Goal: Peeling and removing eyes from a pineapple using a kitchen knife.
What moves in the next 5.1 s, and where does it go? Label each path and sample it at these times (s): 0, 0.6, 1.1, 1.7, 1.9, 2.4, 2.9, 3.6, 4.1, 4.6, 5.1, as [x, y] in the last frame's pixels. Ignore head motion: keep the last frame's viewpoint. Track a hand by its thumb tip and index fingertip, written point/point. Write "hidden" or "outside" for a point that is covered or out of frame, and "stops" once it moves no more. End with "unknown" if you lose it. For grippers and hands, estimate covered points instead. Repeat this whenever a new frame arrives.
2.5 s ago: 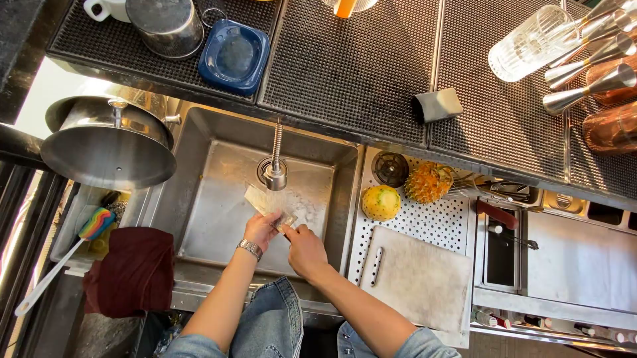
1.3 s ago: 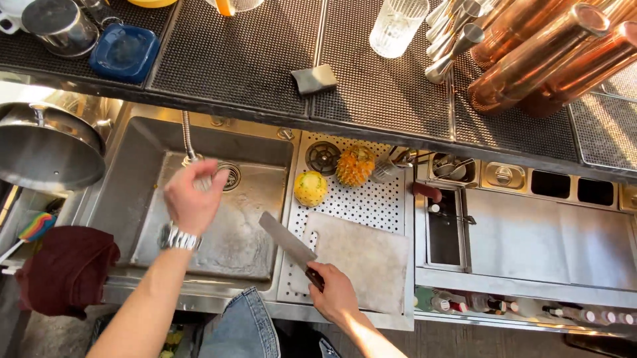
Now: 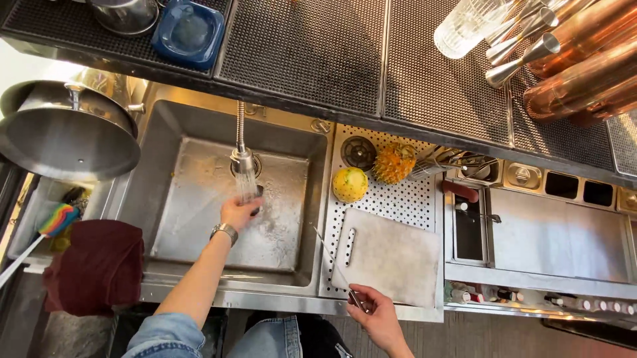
kitchen knife with rectangular blade: [338, 268] [310, 276] [282, 240] [252, 191] [301, 246] [379, 319] [439, 345] [443, 350] [450, 335] [454, 323] [454, 322]
peeled yellow pineapple: [349, 184] [349, 184] [349, 184] [349, 184] [349, 184] [349, 184] [356, 227] [361, 299] [365, 312] [368, 316] [375, 313]
left hand: [255, 194]/[256, 197] [199, 101]/[190, 84] [240, 194]/[246, 192] [218, 135]/[220, 132] [251, 107]/[255, 111] [261, 133]/[265, 131] [387, 265]/[359, 225] [363, 323]/[383, 304] [364, 341]/[397, 322] [368, 355]/[397, 329] [382, 351]/[407, 323]
right hand: [350, 309]/[351, 289] [318, 323]/[322, 302] [293, 258]/[288, 254] [264, 225]/[258, 210] [317, 287]/[321, 260] outside/[387, 354] outside outside outside [460, 350]/[455, 344] [459, 353]/[454, 340]

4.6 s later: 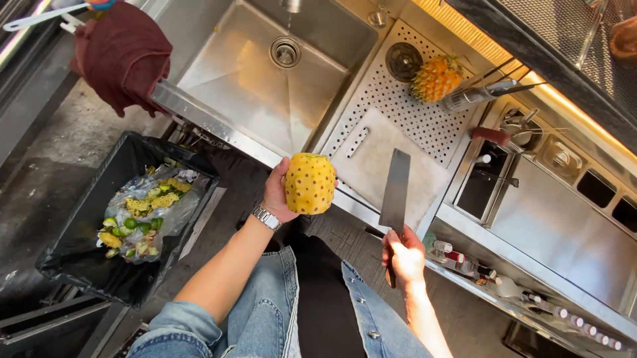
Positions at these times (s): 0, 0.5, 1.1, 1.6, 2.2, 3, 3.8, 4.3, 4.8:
kitchen knife with rectangular blade: [394, 204] [395, 207] [389, 214] [364, 190] [353, 197] [402, 196] [372, 189] stops
peeled yellow pineapple: [310, 183] [318, 185] [329, 184] [309, 183] [289, 176] [351, 168] [354, 160] stops
left hand: [282, 158]/[325, 159] [299, 162]/[339, 163] [317, 156]/[351, 162] [287, 157]/[324, 159] [266, 154]/[301, 153] [348, 154]/[363, 150] [360, 159]/[361, 145] stops
right hand: [390, 229]/[388, 226] [390, 235]/[389, 227] [384, 239]/[383, 230] [366, 219]/[363, 209] [358, 219]/[353, 218] [400, 237]/[402, 221] [372, 235]/[376, 218] stops

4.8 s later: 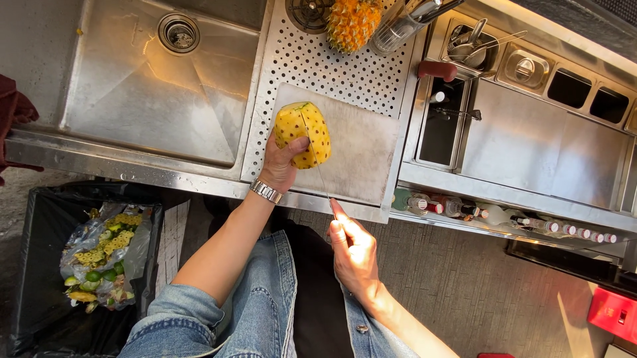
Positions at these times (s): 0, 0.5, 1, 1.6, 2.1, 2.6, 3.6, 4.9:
kitchen knife with rectangular blade: [321, 177] [321, 176] [322, 175] [324, 168] [333, 158] [335, 149] [332, 181] [335, 158]
peeled yellow pineapple: [303, 134] [302, 136] [302, 137] [304, 138] [313, 142] [315, 139] [291, 114] [304, 128]
left hand: [304, 141]/[300, 119] [306, 141]/[301, 119] [305, 141]/[298, 119] [310, 144]/[300, 120] [326, 156]/[310, 118] [326, 144]/[313, 117] [293, 112]/[287, 97] [311, 136]/[302, 106]
right hand: [331, 223]/[333, 202] [332, 222]/[328, 221] [334, 220]/[334, 198] [332, 213]/[334, 192] [344, 197]/[335, 207] [345, 195]/[339, 178] [350, 227]/[343, 212] [338, 202]/[351, 172]

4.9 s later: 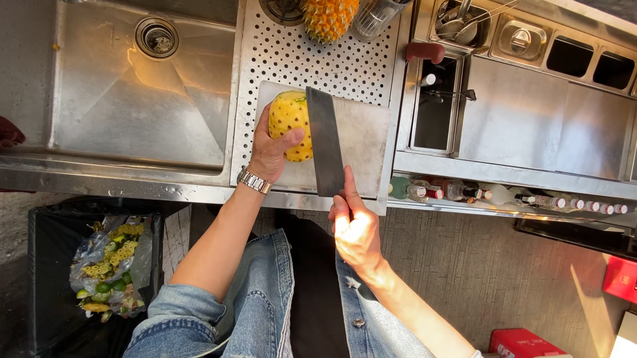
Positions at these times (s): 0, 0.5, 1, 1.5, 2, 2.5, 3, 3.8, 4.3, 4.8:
kitchen knife with rectangular blade: [327, 154] [332, 123] [324, 144] [327, 126] [331, 136] [327, 163] [324, 169] [322, 141] [320, 161] [323, 137]
peeled yellow pineapple: [294, 125] [301, 136] [291, 128] [297, 133] [299, 143] [287, 129] [286, 126] [291, 132] [284, 121] [297, 134]
left hand: [301, 134]/[290, 101] [313, 148]/[299, 110] [302, 135]/[287, 102] [310, 139]/[293, 109] [300, 143]/[297, 120] [283, 123]/[287, 112] [283, 120]/[286, 109] [295, 127]/[291, 116] [288, 116]/[283, 106] [302, 127]/[297, 119]
right hand: [335, 200]/[346, 167] [337, 170]/[350, 139] [335, 189]/[345, 156] [334, 166]/[344, 135] [335, 180]/[350, 146] [339, 209]/[348, 175] [337, 213]/[344, 179] [328, 185]/[340, 153] [327, 203]/[337, 172] [330, 180]/[341, 147]

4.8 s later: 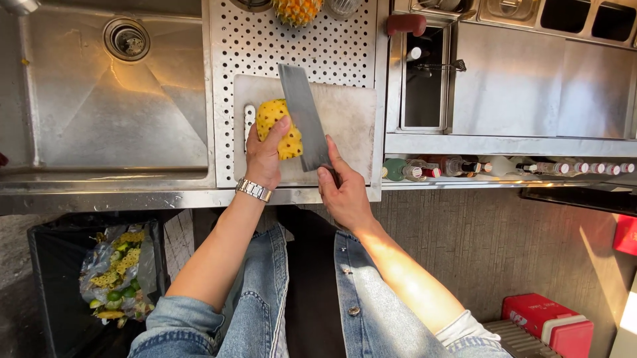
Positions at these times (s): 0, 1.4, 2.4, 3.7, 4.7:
kitchen knife with rectangular blade: [307, 129] [298, 162] [316, 165] [305, 156] [301, 155]
peeled yellow pineapple: [281, 128] [255, 106] [236, 103] [264, 124] [263, 124]
left hand: [285, 121]/[280, 113] [260, 107]/[241, 95] [230, 102]/[225, 89] [272, 131]/[257, 107] [274, 129]/[254, 107]
right hand: [319, 173]/[327, 138] [318, 210]/[316, 184] [329, 207]/[334, 177] [320, 205]/[328, 165] [317, 200]/[324, 162]

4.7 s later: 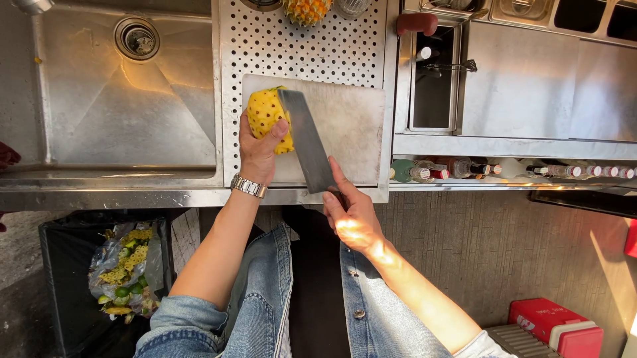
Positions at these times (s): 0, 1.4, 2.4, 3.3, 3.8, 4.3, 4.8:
kitchen knife with rectangular blade: [310, 151] [332, 147] [311, 155] [314, 148] [312, 136] [314, 136] [316, 125]
peeled yellow pineapple: [272, 119] [257, 120] [275, 103] [278, 105] [281, 109] [283, 111] [289, 114]
left hand: [283, 124]/[263, 103] [254, 127]/[246, 104] [285, 119]/[268, 91] [294, 121]/[267, 93] [303, 128]/[268, 93] [304, 131]/[268, 92] [313, 137]/[275, 91]
right hand: [325, 197]/[332, 159] [344, 193]/[352, 158] [331, 200]/[329, 177] [327, 191]/[330, 168] [325, 183]/[329, 160] [328, 184]/[329, 161] [331, 174]/[330, 151]

